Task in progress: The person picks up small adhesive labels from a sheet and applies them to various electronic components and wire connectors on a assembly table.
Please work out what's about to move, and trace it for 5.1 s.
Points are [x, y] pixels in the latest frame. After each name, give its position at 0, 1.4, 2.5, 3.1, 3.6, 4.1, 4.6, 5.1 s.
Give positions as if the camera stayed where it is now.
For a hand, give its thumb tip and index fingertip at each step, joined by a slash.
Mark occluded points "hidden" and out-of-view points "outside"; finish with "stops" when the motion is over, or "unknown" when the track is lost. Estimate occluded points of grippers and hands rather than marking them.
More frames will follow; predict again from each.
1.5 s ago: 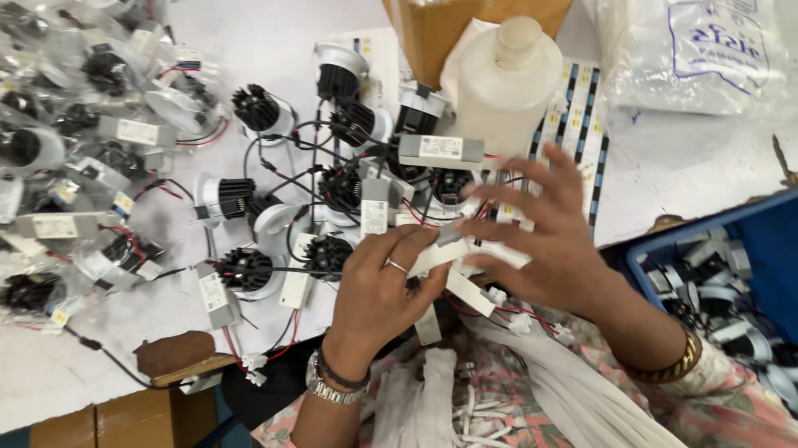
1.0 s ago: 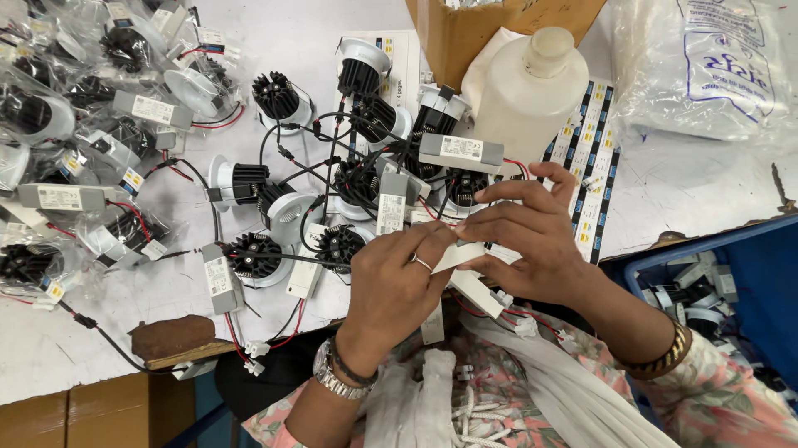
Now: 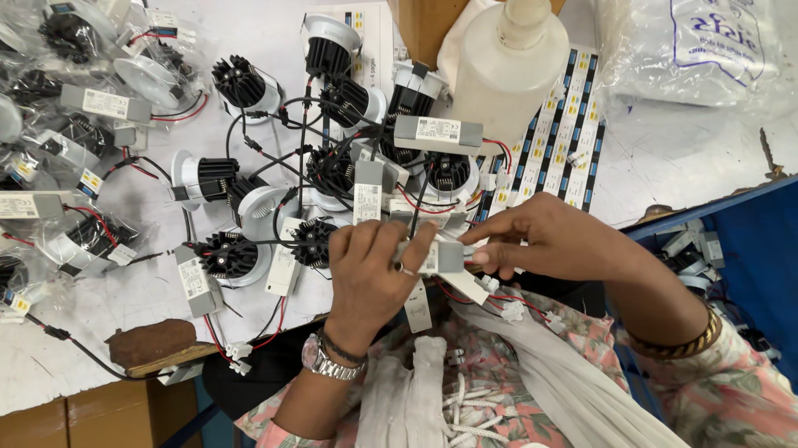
grey LED driver with red and black wires: [430, 258] [370, 263] [357, 261] [354, 263] [354, 261] [357, 263] [353, 266] [351, 264]
small white wire connector: [579, 158] [602, 152] [469, 228] [461, 235] [462, 237] [466, 241] [467, 247] [463, 246]
left hand: [413, 248]/[431, 223] [472, 271]/[468, 256] [444, 250]/[446, 245] [447, 252]/[444, 252] [448, 266]/[445, 254] [456, 262]/[452, 255] [444, 258]/[445, 251] [448, 254]/[444, 249]
right hand: [481, 252]/[464, 243] [586, 167]/[585, 150] [484, 236]/[472, 218] [480, 247]/[460, 209] [481, 250]/[460, 202] [476, 258]/[478, 222] [487, 246]/[474, 234] [482, 245]/[471, 228]

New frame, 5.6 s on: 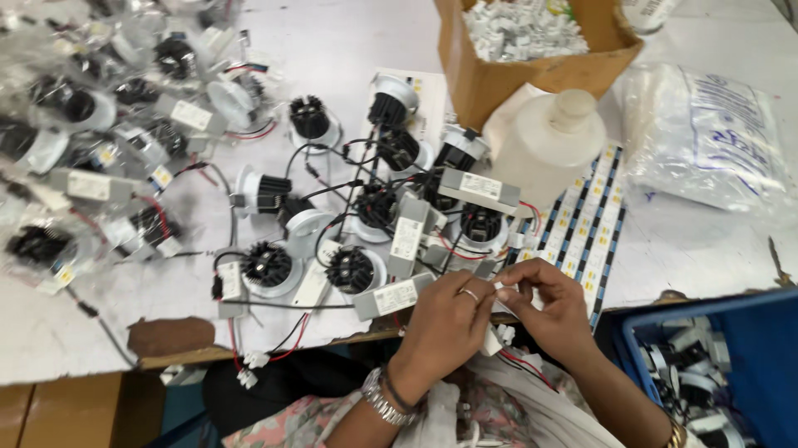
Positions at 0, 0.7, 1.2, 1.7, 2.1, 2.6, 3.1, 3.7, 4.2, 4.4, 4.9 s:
grey LED driver with red and black wires: [393, 296] [397, 302] [411, 219] [492, 210] [503, 212] [391, 66] [418, 129] [461, 150] stops
small white wire connector: [504, 290] [491, 279] hidden hidden hidden hidden hidden [556, 196] stops
white downlight with black heat sink: [271, 266] [271, 266] [271, 266] [271, 266] [248, 257] [282, 251] stops
left hand: [492, 297]/[489, 291] [331, 337]/[318, 323] [292, 329]/[288, 324] [258, 298]/[242, 243] [282, 262]/[233, 226] [289, 276]/[260, 240] [273, 303]/[248, 278] [571, 341]/[572, 322] [543, 318]/[535, 294] [550, 313]/[546, 296] [410, 98]/[386, 45]
right hand: [503, 295]/[506, 283] [495, 280]/[489, 268] [510, 195]/[522, 188] [515, 105]/[519, 94] [516, 98]/[515, 89] [487, 82]/[479, 73] [454, 173]/[455, 171] [661, 230]/[653, 229] [576, 136]/[583, 113] [598, 126]/[603, 112] [591, 207]/[592, 196]

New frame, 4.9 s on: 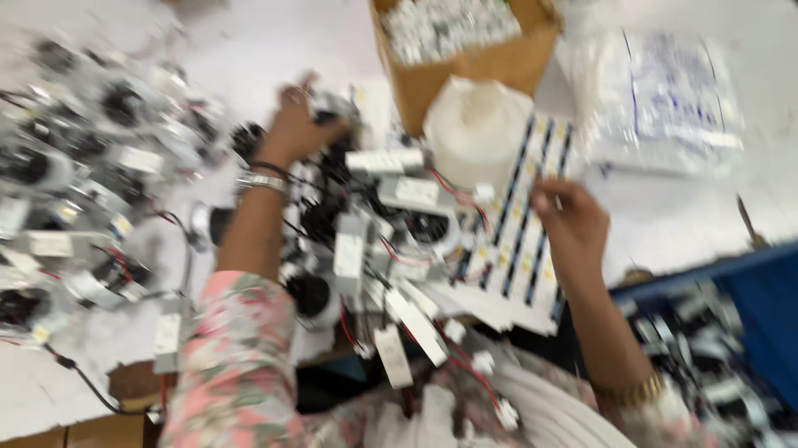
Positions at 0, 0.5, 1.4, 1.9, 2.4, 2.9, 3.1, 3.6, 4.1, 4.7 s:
white sheet of wire stickers: [369, 109] [382, 114] [289, 20] [573, 255] [570, 304] [531, 340] [540, 329] [548, 350] [545, 329] [578, 227]
small blue, yellow and white adhesive label: hidden hidden hidden hidden [616, 196] [573, 263] [590, 240] [664, 321] [754, 131] [718, 81]
pack of clear plastic bags with blue print: [658, 102] [658, 102] [658, 102] [658, 102] [658, 102] [658, 102] [658, 102] [658, 102] [690, 107] [677, 120]
left hand: [347, 117]/[314, 71] [350, 100]/[322, 102] outside [565, 112]/outside [555, 281]/[563, 224] [564, 291]/[574, 245] [573, 281]/[593, 245] [539, 248]/[551, 237] [551, 245]/[567, 232] [574, 181]/[562, 135]
right hand: [539, 199]/[540, 186] [527, 227]/[525, 217] [518, 225]/[516, 216] [639, 336]/[736, 256] [638, 289]/[695, 247] [569, 303]/[574, 272] [572, 290]/[585, 269] [704, 318]/[717, 317] [675, 162]/[675, 150] [729, 168]/[770, 95]

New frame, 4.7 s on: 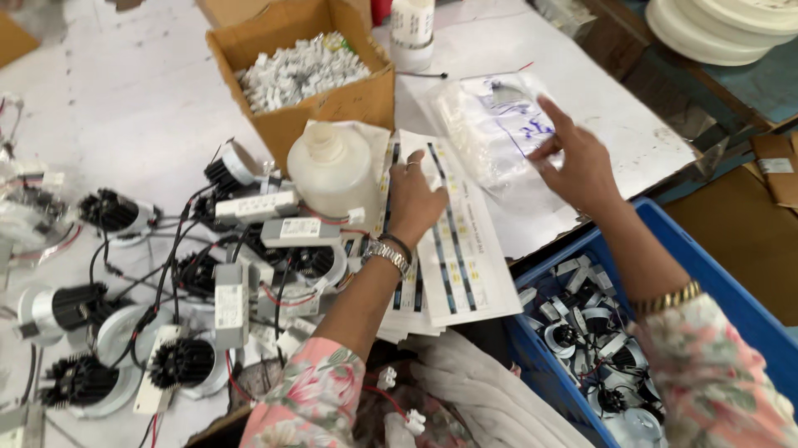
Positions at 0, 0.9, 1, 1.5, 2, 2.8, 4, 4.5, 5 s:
grey LED driver with red and black wires: [256, 205] [256, 205] [256, 205] [256, 205] [234, 216] [219, 216] [257, 369] [384, 359] [472, 324]
white downlight with black heat sink: [87, 382] [87, 382] [87, 382] [87, 382] [99, 379] outside outside [211, 285] [408, 205]
small blue, yellow and white adhesive label: [514, 95] [227, 290] [90, 318] outside [52, 361] [63, 197] [194, 341] [428, 351] [473, 268]
pack of clear plastic bags with blue print: [499, 128] hidden hidden hidden hidden [516, 148] stops
left hand: [440, 192]/[421, 155] [106, 447]/[116, 426] [113, 419]/[118, 396] [107, 389]/[128, 366] [127, 393]/[142, 382] outside outside/[0, 373] [186, 317]/[212, 291] [410, 229]/[418, 222]
right hand: [542, 158]/[547, 100] [241, 298]/[237, 272] [147, 338]/[124, 295] [110, 382]/outside [128, 419]/[81, 356] [149, 243]/[94, 193] [225, 405]/[182, 345] [362, 380]/[380, 330] [446, 333]/[497, 280]

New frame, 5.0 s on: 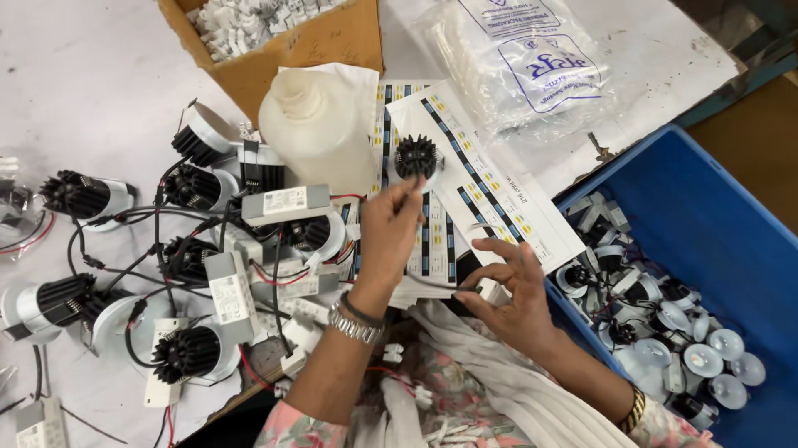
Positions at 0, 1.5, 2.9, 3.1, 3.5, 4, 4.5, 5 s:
grey LED driver with red and black wires: [494, 291] [497, 334] stops
white downlight with black heat sink: [416, 159] [436, 177] stops
small blue, yellow and white adhesive label: [494, 231] [450, 224] [445, 215] [445, 214] [444, 214] [444, 215] [448, 217] [459, 218]
left hand: [421, 189]/[429, 179] [449, 241]/[448, 232] [455, 220]/[453, 229] [451, 216]/[452, 227] [438, 210]/[442, 232] [434, 212]/[434, 215] [438, 214]/[422, 213] [440, 213]/[451, 220]
right hand: [464, 298]/[525, 247] [469, 222]/[476, 224] [466, 214]/[471, 221] stops

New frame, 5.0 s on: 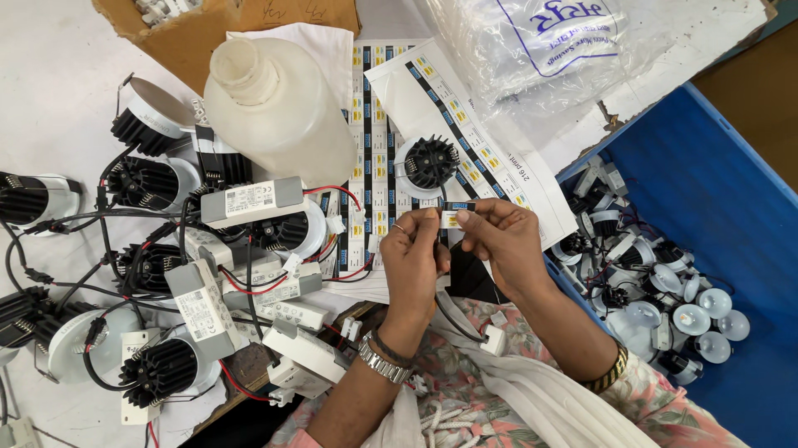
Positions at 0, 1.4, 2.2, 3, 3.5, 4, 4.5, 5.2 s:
left hand: [432, 212]/[445, 219] [439, 206]/[455, 221] [446, 209]/[464, 221] [449, 210]/[457, 214] [450, 210]/[454, 212] [452, 207]/[454, 221] [457, 221]/[462, 227] [456, 269]/[464, 252]
right hand: [463, 216]/[463, 212] [468, 214]/[468, 207] [467, 217]/[486, 195] [466, 224]/[491, 185] [475, 211]/[463, 205] [471, 210]/[469, 218] [464, 207]/[461, 215] [464, 208]/[460, 187]

